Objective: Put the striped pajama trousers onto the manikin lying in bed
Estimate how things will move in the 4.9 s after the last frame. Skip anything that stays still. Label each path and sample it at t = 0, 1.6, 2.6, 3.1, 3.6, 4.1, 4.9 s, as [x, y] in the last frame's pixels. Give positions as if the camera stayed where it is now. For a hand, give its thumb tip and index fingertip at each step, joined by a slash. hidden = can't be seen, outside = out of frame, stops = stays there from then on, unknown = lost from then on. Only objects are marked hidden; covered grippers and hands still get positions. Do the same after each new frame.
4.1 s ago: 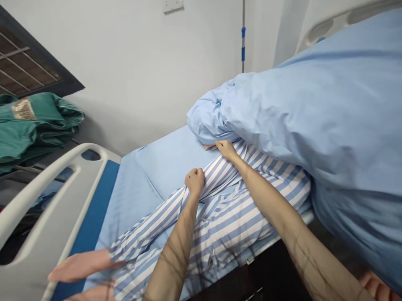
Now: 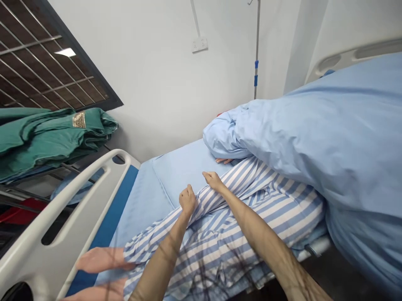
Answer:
blue and white striped pajama trousers: [229, 222] [227, 218] [238, 213] [234, 214] [222, 221] [216, 227] [225, 218]
left hand: [188, 181]/[195, 190] [218, 167]/[223, 174] [225, 161]/[232, 168] unknown
right hand: [201, 171]/[205, 182] [224, 157]/[224, 162] [233, 156]/[232, 161] [233, 159]/[234, 162] [222, 168]/[224, 172] [134, 220]/[140, 228] [149, 212]/[154, 221]

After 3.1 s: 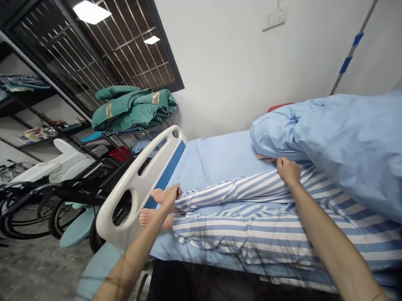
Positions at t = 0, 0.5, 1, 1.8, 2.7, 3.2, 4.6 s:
blue and white striped pajama trousers: [264, 212] [253, 211] [247, 213] [257, 210] [255, 213] [251, 212] [249, 212]
right hand: [280, 159]/[280, 163] [265, 165]/[265, 169] [184, 181]/[186, 188] [194, 179]/[196, 187] [205, 172]/[205, 180] [215, 172]/[216, 180] [223, 160]/[226, 169]

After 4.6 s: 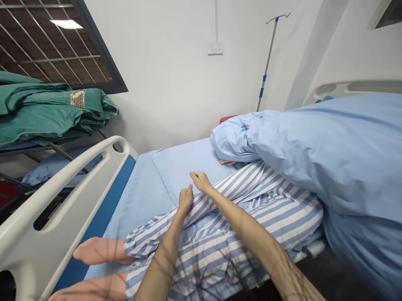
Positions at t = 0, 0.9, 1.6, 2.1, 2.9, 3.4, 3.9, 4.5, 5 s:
left hand: [190, 184]/[191, 196] [199, 182]/[201, 191] [217, 171]/[222, 178] [217, 174]/[223, 181] [229, 168]/[230, 173] [232, 157]/[240, 160] [240, 161]/[243, 166] [142, 226]/[145, 246] [149, 249]/[153, 266]
right hand: [190, 173]/[195, 182] [204, 174]/[209, 182] [220, 167]/[222, 174] [225, 164]/[230, 172] [233, 159]/[231, 164] [241, 158]/[239, 165] [245, 154]/[242, 161] [244, 162]/[242, 167] [241, 165]/[243, 172]

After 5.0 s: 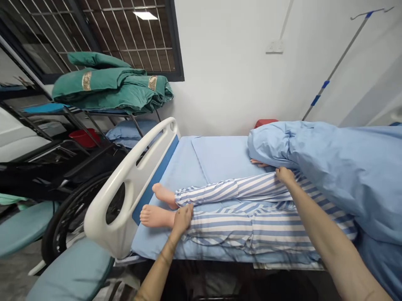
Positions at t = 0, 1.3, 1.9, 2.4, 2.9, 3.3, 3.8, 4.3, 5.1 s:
left hand: [192, 203]/[192, 214] [200, 205]/[199, 213] [210, 202]/[213, 206] [211, 199]/[215, 210] unknown
right hand: [276, 167]/[278, 173] [207, 205]/[212, 214] [213, 200]/[214, 210] [221, 205]/[224, 215] [227, 200]/[228, 211] [229, 202]/[231, 213] [238, 197]/[239, 209] [237, 201]/[237, 212] [251, 197]/[251, 207]

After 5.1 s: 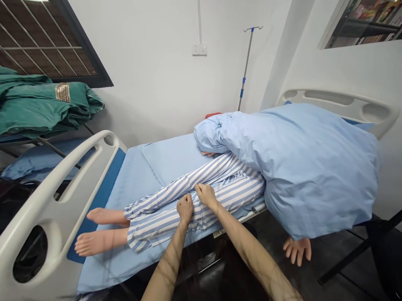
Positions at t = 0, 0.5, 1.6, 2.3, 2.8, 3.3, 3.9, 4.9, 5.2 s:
left hand: [188, 194]/[190, 203] [201, 189]/[204, 197] [212, 186]/[215, 194] [219, 177]/[222, 185] [222, 183]/[225, 189] [223, 175]/[227, 182] [231, 178]/[234, 185] [220, 178]/[225, 189] [151, 203]/[155, 213]
right hand: [196, 186]/[197, 194] [206, 184]/[207, 193] [213, 180]/[216, 189] [222, 177]/[224, 185] [222, 178]/[224, 185] [230, 173]/[233, 182] [234, 173]/[235, 180] [242, 171]/[240, 176] [240, 173]/[240, 177]

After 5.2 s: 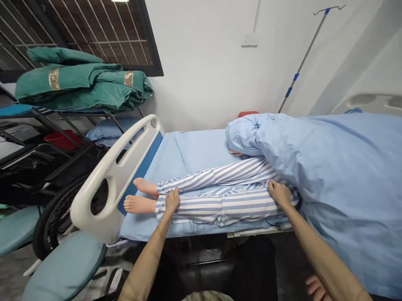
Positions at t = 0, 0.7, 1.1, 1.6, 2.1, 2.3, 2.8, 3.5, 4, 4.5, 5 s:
left hand: [179, 186]/[181, 196] [167, 184]/[167, 195] [184, 192]/[188, 199] [188, 184]/[188, 194] [195, 191]/[197, 196] [194, 189]/[196, 197] [201, 188]/[203, 196] [202, 183]/[205, 193] [209, 187]/[211, 196] [213, 184]/[214, 193] [223, 190]/[224, 197]
right hand: [270, 182]/[268, 187] [182, 191]/[182, 199] [186, 187]/[186, 197] [194, 188]/[191, 198] [194, 185]/[193, 194] [198, 189]/[196, 197] [205, 186]/[202, 195] [209, 186]/[209, 195] [213, 181]/[214, 190] [222, 184]/[223, 194] [227, 182]/[229, 192]

